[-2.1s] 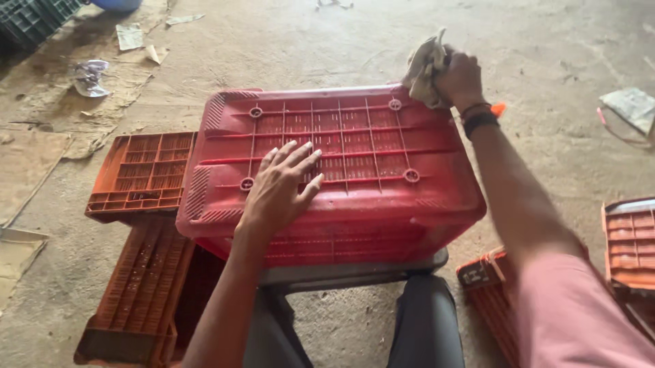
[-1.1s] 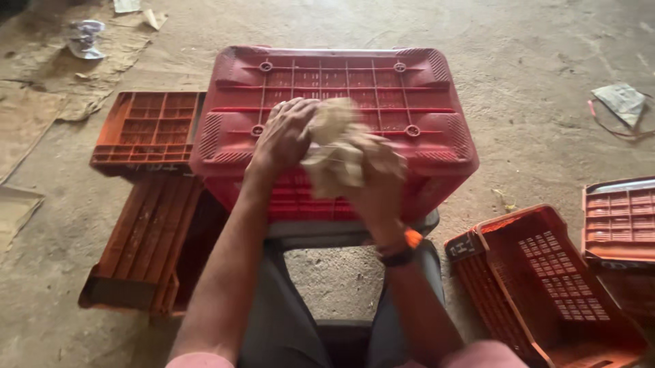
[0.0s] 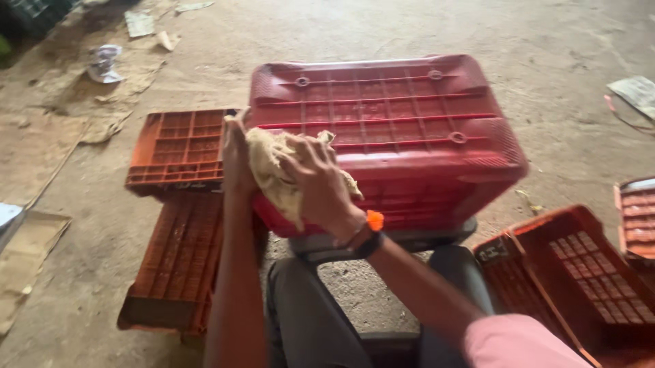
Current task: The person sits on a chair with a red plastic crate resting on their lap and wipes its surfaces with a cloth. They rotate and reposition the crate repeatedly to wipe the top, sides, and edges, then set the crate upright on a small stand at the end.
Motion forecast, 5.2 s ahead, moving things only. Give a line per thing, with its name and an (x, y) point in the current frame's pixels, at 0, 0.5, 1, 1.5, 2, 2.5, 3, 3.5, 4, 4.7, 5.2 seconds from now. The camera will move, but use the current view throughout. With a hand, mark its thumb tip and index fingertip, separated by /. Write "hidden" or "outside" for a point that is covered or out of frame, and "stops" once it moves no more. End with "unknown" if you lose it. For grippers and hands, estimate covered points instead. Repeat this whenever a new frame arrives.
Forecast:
beige cloth rag: (278, 169) (245, 114) (264, 51) (278, 55) (518, 137) (487, 75) (332, 153) (249, 92) (303, 147) (425, 129) (259, 151)
left hand: (228, 124)/(248, 109) (242, 124)/(238, 113) (251, 125)/(238, 117) (251, 124)/(247, 122) (247, 123)/(244, 123) (244, 119)/(243, 121) (235, 119)/(235, 115) (247, 121)/(227, 107) (241, 117)/(227, 109) (263, 125)/(242, 115) (204, 142)/(222, 114)
right hand: (288, 177)/(284, 153) (249, 108)/(244, 104) (281, 59)/(264, 30) (305, 75)/(305, 56) (492, 130)/(483, 123) (492, 87)/(494, 77) (332, 172)/(332, 157) (225, 84)/(239, 88) (321, 178)/(318, 160) (425, 140)/(434, 130) (253, 168)/(229, 135)

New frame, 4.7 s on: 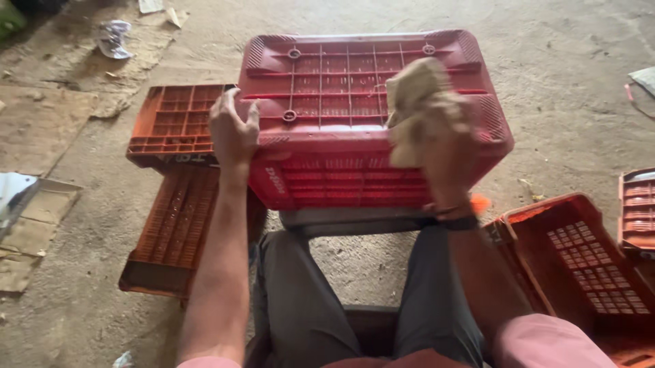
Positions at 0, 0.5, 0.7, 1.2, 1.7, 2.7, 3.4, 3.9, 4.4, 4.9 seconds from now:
red plastic crate: (374, 121) (386, 120) (388, 117) (389, 119) (374, 122) (377, 121) (371, 121) (363, 127) (378, 102) (375, 127)
beige cloth rag: (418, 107) (250, 123) (245, 90) (360, 39) (485, 65) (281, 90) (521, 130) (482, 198) (558, 120) (544, 93)
left hand: (256, 99)/(237, 89) (197, 113)/(218, 87) (237, 99)/(234, 94) (255, 103)/(235, 103) (240, 104)/(226, 104) (268, 102)/(239, 72) (264, 96)/(244, 81) (230, 168)/(248, 150) (200, 99)/(246, 103) (242, 63)/(240, 75)
right hand: (417, 119)/(426, 108) (244, 140)/(220, 106) (241, 98)/(224, 94) (364, 38)/(365, 35) (488, 72)/(495, 65) (265, 86)/(251, 73) (525, 122)/(522, 107) (475, 179)/(470, 166) (554, 113)/(539, 119) (547, 78)/(544, 69)

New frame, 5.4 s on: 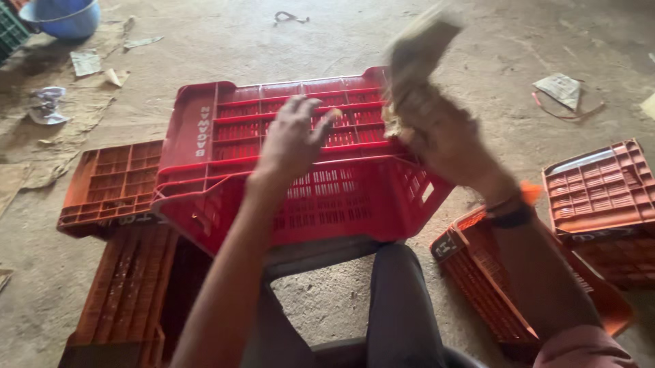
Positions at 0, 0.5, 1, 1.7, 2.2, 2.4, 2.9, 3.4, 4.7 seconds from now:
red plastic crate: (305, 162) (309, 169) (304, 163) (310, 160) (330, 156) (332, 155) (337, 159) stops
beige cloth rag: (418, 63) (387, 74) (409, 121) (402, 125) (230, 147) (244, 155) (369, 122) (210, 142) (369, 90)
left hand: (337, 116)/(315, 103) (359, 138)/(333, 123) (338, 126)/(323, 114) (193, 113)/(192, 112) (179, 151)/(178, 131) (170, 140)/(182, 140) (196, 119)/(176, 109) (97, 136)/(139, 102) (214, 134)/(190, 116)
right hand: (402, 139)/(401, 104) (383, 80)/(379, 62) (414, 161)/(416, 142) (400, 156)/(400, 132) (214, 188)/(209, 173) (248, 179)/(232, 175) (377, 148)/(382, 136) (205, 195)/(180, 191) (393, 102)/(390, 96)

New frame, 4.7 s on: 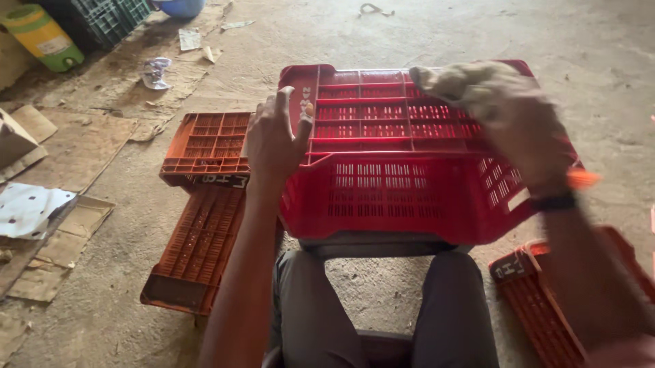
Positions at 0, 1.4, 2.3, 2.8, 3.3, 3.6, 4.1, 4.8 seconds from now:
beige cloth rag: (463, 86) (406, 77) (452, 67) (406, 69) (411, 74) (515, 83) (356, 51) (406, 60)
left hand: (306, 109)/(286, 91) (335, 118)/(310, 101) (292, 109)/(292, 111) (305, 109)/(303, 119) (302, 112)/(302, 117) (300, 108)/(301, 116) (287, 84)/(261, 90) (303, 100)/(288, 82)
right hand: (487, 101)/(485, 95) (389, 68)/(410, 72) (466, 85)/(461, 83) (391, 64)/(384, 39) (389, 97)/(370, 98) (517, 88)/(505, 71) (331, 60)/(330, 53) (394, 85)/(379, 82)

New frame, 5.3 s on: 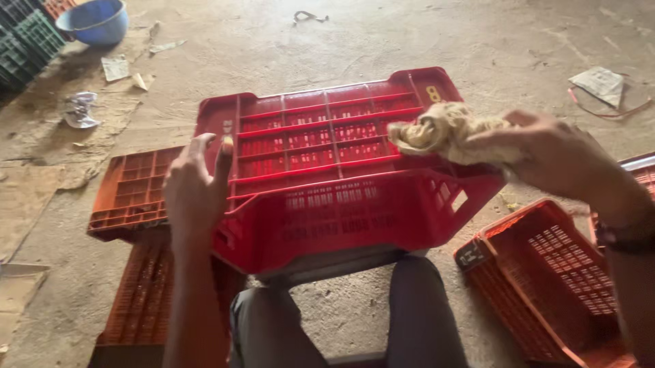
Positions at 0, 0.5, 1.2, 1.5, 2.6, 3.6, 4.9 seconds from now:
red plastic crate: (348, 169) (346, 173) (358, 164) (360, 164) (370, 162) (364, 163) (362, 166)
beige cloth rag: (445, 133) (396, 76) (285, 155) (292, 147) (233, 100) (291, 82) (275, 97)
left hand: (231, 142)/(209, 137) (256, 162)/(228, 143) (215, 143)/(224, 159) (208, 142)/(222, 149) (180, 133)/(202, 126) (199, 146)/(200, 143) (280, 165)/(270, 152)
right hand: (474, 156)/(451, 151) (433, 80)/(416, 75) (270, 200)/(239, 181) (331, 180)/(297, 174) (240, 129)/(222, 124) (306, 90)/(298, 85) (269, 101)/(261, 96)

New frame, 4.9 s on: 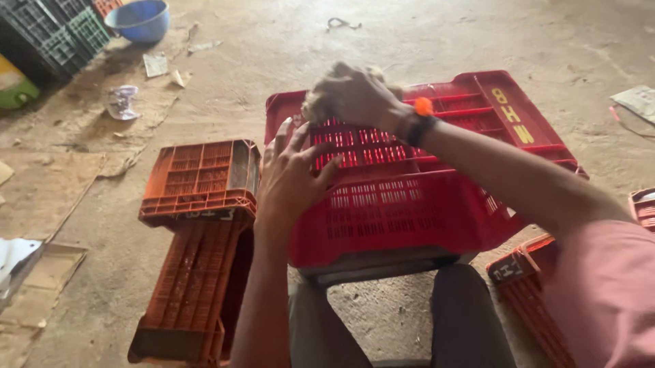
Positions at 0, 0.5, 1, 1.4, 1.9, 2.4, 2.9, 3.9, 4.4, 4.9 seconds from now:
red plastic crate: (420, 169) (415, 168) (423, 165) (417, 165) (402, 172) (411, 166) (399, 168) (393, 170) (417, 164) (420, 165)
beige cloth rag: (330, 97) (361, 135) (321, 82) (380, 153) (440, 91) (339, 87) (529, 128) (487, 125) (360, 154) (394, 131)
left hand: (338, 162)/(327, 149) (310, 156)/(300, 127) (306, 137)/(270, 111) (241, 129)/(239, 125) (333, 167)/(322, 151) (313, 150)/(278, 125) (261, 154)/(265, 139) (256, 129)/(266, 120) (226, 135)/(263, 121) (228, 134)/(261, 116)
right hand: (323, 101)/(316, 95) (368, 144)/(340, 147) (300, 92)/(312, 88) (375, 169)/(349, 175) (417, 102)/(447, 83) (333, 99)/(314, 95) (529, 135)/(522, 105) (455, 150)/(479, 107) (359, 177)/(347, 143) (388, 157)/(388, 133)

